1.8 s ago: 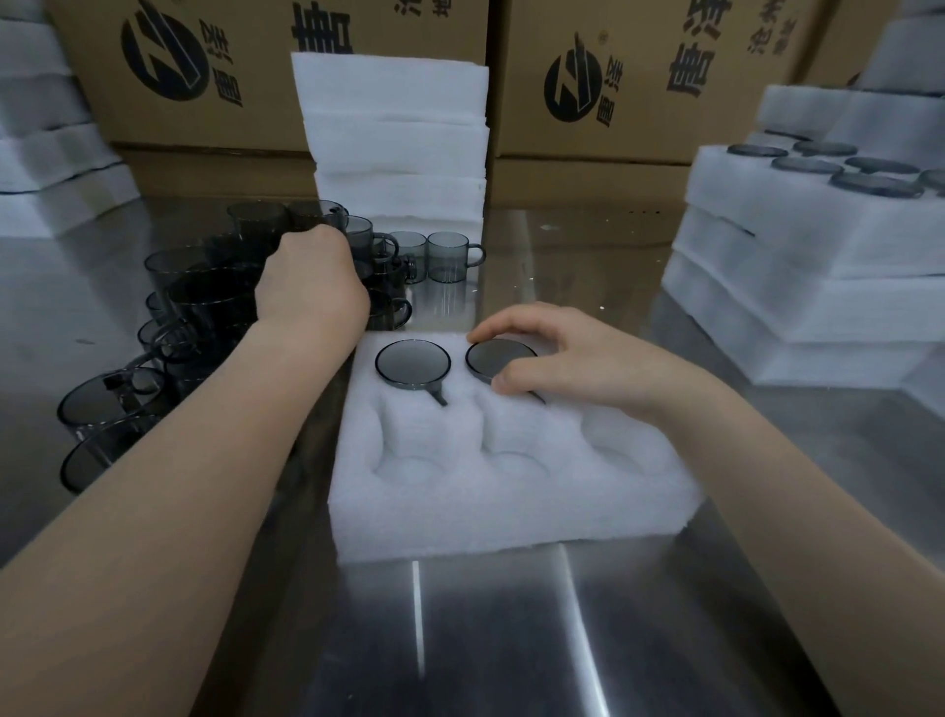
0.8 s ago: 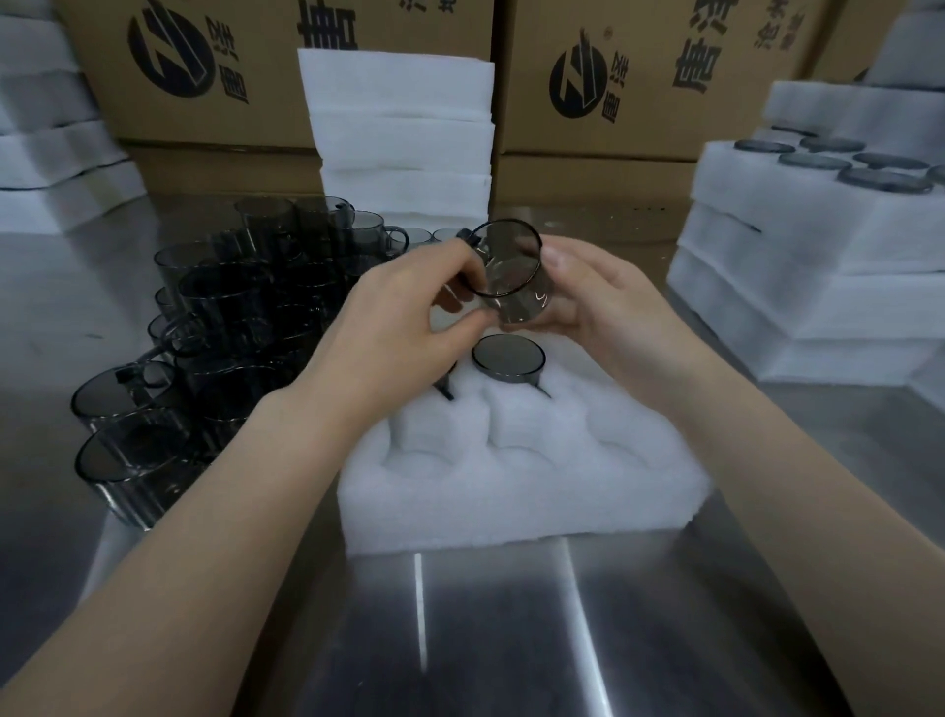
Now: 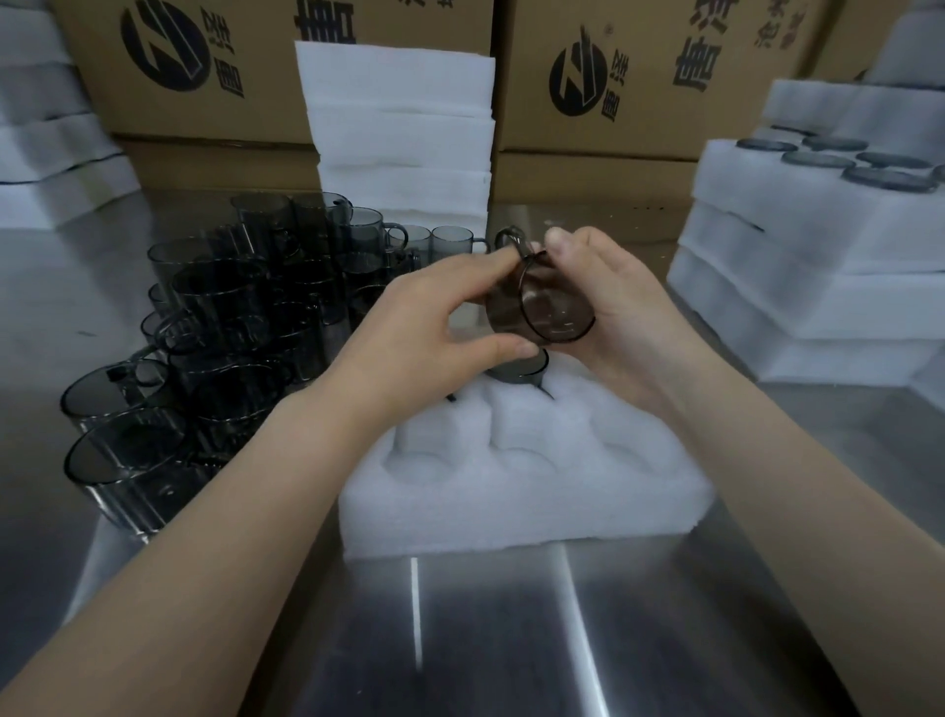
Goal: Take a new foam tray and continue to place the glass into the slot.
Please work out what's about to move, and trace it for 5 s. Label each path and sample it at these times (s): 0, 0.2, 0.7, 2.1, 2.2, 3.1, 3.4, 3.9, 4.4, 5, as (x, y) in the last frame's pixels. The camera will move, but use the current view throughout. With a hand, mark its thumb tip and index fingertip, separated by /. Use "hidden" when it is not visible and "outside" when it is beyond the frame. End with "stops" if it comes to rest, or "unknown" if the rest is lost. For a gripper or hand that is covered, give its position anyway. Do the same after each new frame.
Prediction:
smoky gray glass mug: (540, 297) (540, 312) (513, 287) (524, 288) (512, 282) (500, 273) (496, 261) (504, 263) (519, 285) (523, 274)
left hand: (537, 343)/(533, 242) (533, 353)/(537, 268) (502, 328)/(495, 256) (524, 326)/(511, 234) (519, 318)/(509, 235) (470, 315)/(508, 235) (475, 309)/(492, 221) (502, 321)/(482, 223) (543, 343)/(513, 246) (543, 338)/(515, 205)
right hand: (542, 233)/(562, 270) (507, 285)/(541, 275) (504, 332)/(498, 254) (530, 280)/(539, 236) (517, 275)/(526, 237) (541, 235)/(567, 312) (549, 234)/(546, 291) (529, 251)/(507, 216) (542, 241)/(506, 228) (559, 217)/(478, 258)

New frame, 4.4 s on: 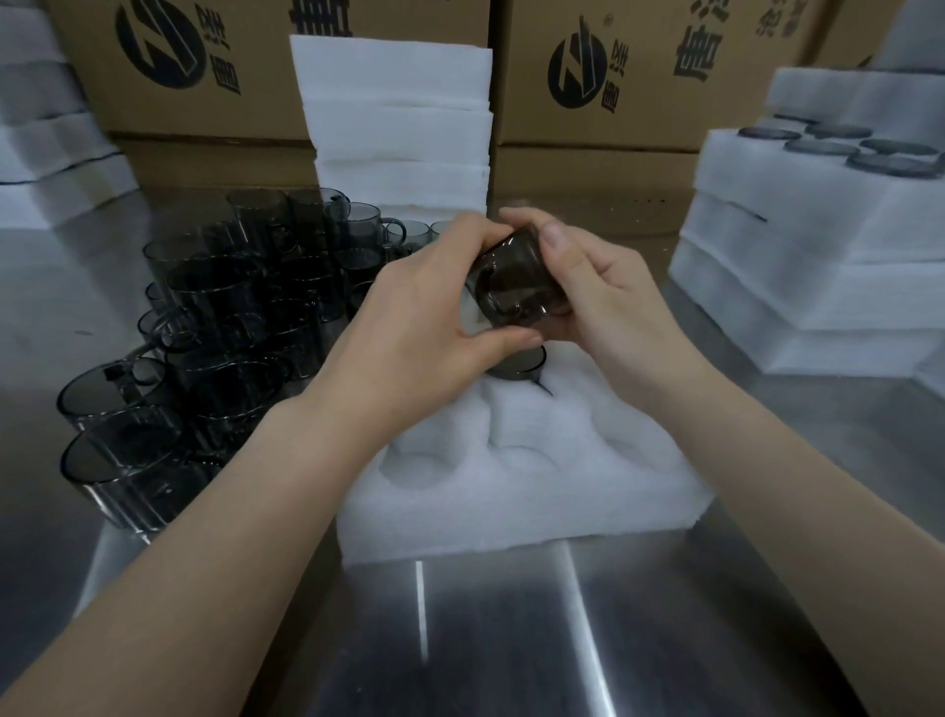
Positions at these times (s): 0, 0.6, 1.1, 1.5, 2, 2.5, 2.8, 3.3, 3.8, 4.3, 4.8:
smoky gray glass mug: (517, 278) (521, 267) (530, 286) (525, 290) (543, 316) (503, 286) (499, 275) (515, 291) (513, 287) (520, 292) (524, 277)
left hand: (542, 336)/(511, 238) (541, 332)/(512, 196) (511, 345)/(550, 199) (559, 349)/(518, 182) (546, 380)/(555, 210) (541, 353)/(514, 256) (514, 316)/(493, 232) (498, 335)/(512, 241) (532, 344)/(519, 238) (533, 352)/(522, 253) (543, 315)/(493, 243)
right hand: (540, 232)/(503, 220) (556, 208)/(476, 251) (539, 228)/(465, 248) (533, 253)/(479, 233) (544, 256)/(511, 222) (536, 219)/(493, 202) (482, 299)/(516, 163) (482, 307)/(520, 258) (541, 247)/(510, 225) (513, 271)/(522, 253) (547, 229)/(522, 230)

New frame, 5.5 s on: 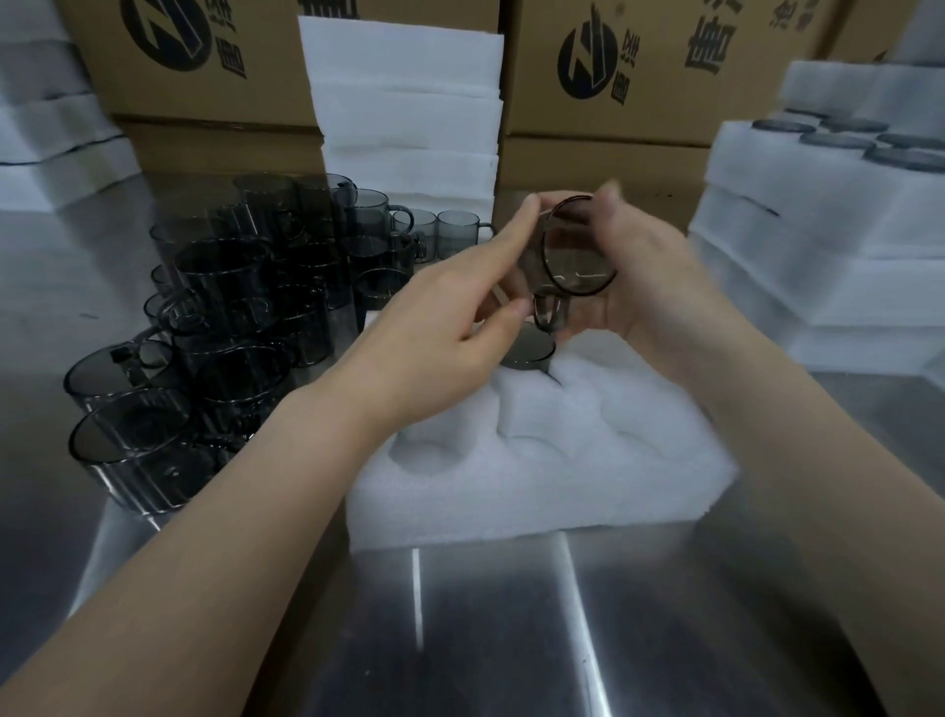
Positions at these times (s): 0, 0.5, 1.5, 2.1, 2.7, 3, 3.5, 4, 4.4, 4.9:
smoky gray glass mug: (567, 250) (603, 313) hidden (598, 344) (598, 344) (598, 344) (598, 344) hidden hidden hidden
smoky gray glass mug: (369, 213) (369, 213) (369, 213) (369, 213) (378, 200) (436, 203) (467, 235) (483, 260) (493, 274) (467, 248)
left hand: (524, 306)/(541, 199) (492, 312)/(500, 309) (490, 311)/(498, 322) (481, 310)/(497, 319) (483, 309)/(497, 316) (403, 248)/(398, 213) (482, 283)/(457, 199) (490, 303)/(476, 222) (501, 321)/(483, 226) (488, 295)/(454, 206)
right hand: (576, 183)/(530, 210) (600, 320)/(569, 292) (566, 342)/(527, 301) (428, 218)/(414, 187) (421, 197)/(419, 208) (479, 210)/(485, 222) (487, 243)/(500, 235) (449, 281)/(490, 243) (491, 207)/(514, 252) (497, 260)/(468, 224)

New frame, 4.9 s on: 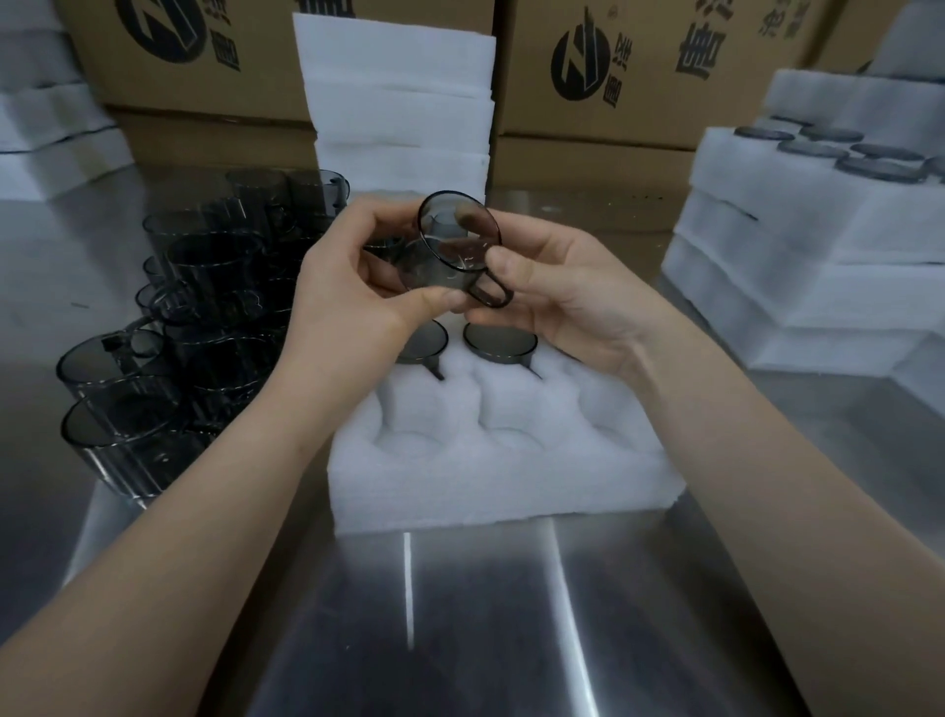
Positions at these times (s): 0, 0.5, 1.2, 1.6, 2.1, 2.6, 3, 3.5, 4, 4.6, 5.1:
smoky gray glass mug: (449, 245) (471, 271) (470, 247) (455, 258) (469, 256) (443, 231) (449, 233) (441, 244) (453, 253) (464, 253) (449, 246)
left hand: (471, 291)/(439, 205) (486, 315)/(467, 236) (463, 253)/(444, 185) (491, 293)/(465, 185) (482, 303)/(459, 199) (467, 272)/(435, 152) (473, 278)/(442, 162) (459, 293)/(439, 180) (476, 285)/(442, 172) (482, 285)/(452, 174) (495, 291)/(439, 168)
right hand: (481, 258)/(454, 222) (446, 241)/(495, 249) (476, 218)/(438, 212) (469, 218)/(437, 201) (497, 203)/(454, 224) (449, 243)/(433, 192) (498, 206)/(456, 185) (448, 237)/(425, 216) (437, 240)/(431, 197) (485, 198)/(448, 213) (465, 216)/(420, 216)

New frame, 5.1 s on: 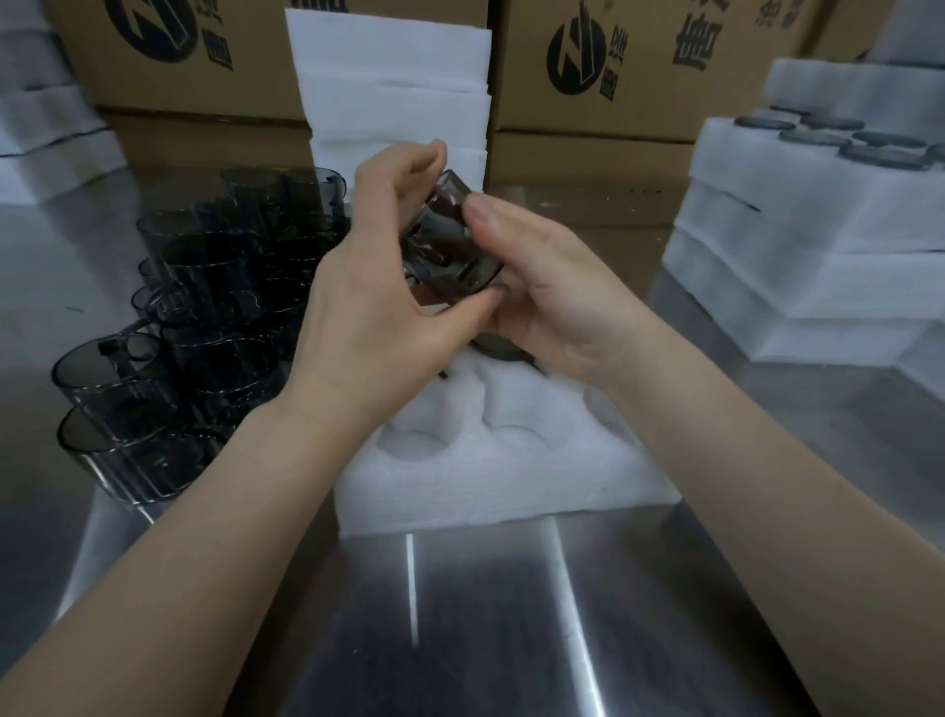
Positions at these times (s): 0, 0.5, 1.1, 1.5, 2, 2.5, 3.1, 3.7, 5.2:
smoky gray glass mug: (450, 241) (483, 255) (475, 245) (474, 232) (459, 221) (445, 253) (420, 240) (414, 395) (415, 417)
left hand: (497, 286)/(438, 162) (501, 301)/(491, 167) (482, 296)/(476, 187) (482, 289)/(464, 171) (477, 271)/(413, 124) (434, 202)/(434, 173) (329, 181)/(435, 214) (323, 228)/(401, 264) (370, 306)/(406, 307)
right hand: (465, 211)/(419, 212) (480, 187)/(429, 212) (494, 185)/(486, 250) (511, 203)/(546, 247) (535, 155)/(514, 205) (478, 186)/(423, 249) (446, 239)/(429, 204) (325, 354)/(369, 343) (409, 301)/(405, 287)

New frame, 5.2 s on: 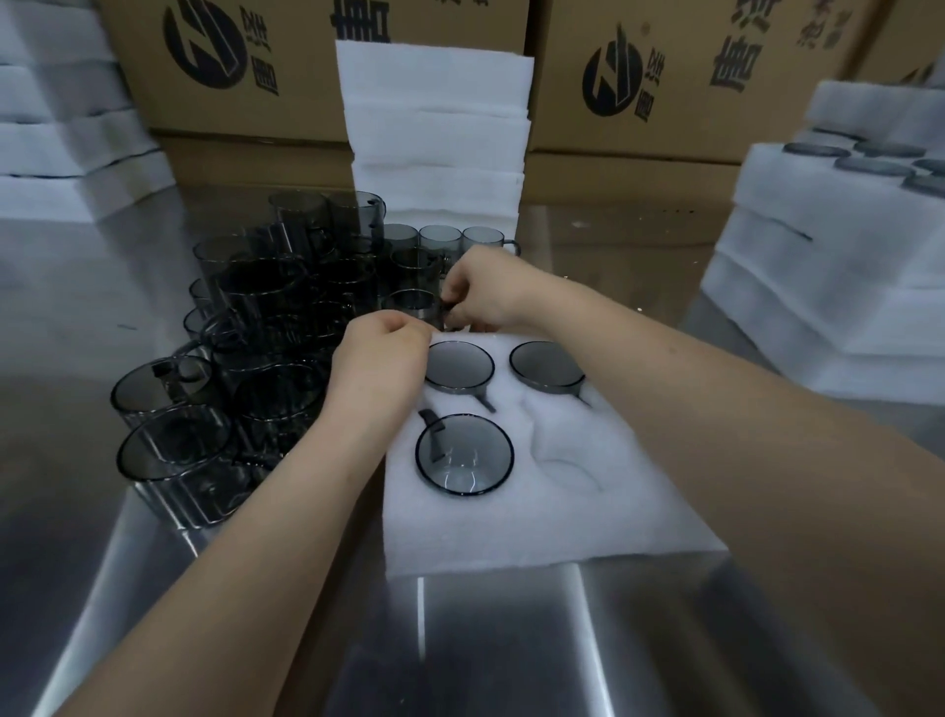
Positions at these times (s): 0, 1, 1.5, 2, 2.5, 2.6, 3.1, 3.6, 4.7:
smoky gray glass mug: (415, 309) (491, 283) (512, 288) (504, 304) (475, 267) (481, 275) (504, 300) (500, 272) (505, 292)
left hand: (413, 333)/(448, 334) (517, 322)/(499, 226) (527, 343)/(506, 238) (522, 349)/(511, 242) (522, 313)/(462, 231) (529, 319)/(472, 213) (532, 345)/(518, 239) (514, 313)/(513, 230) (545, 331)/(511, 211)
right hand: (446, 325)/(443, 310) (497, 317)/(510, 257) (539, 234)/(544, 269) (499, 299)/(525, 280) (529, 261)/(491, 237) (528, 263)/(485, 239) (519, 254)/(531, 268) (538, 273)/(507, 243) (498, 257)/(487, 240)

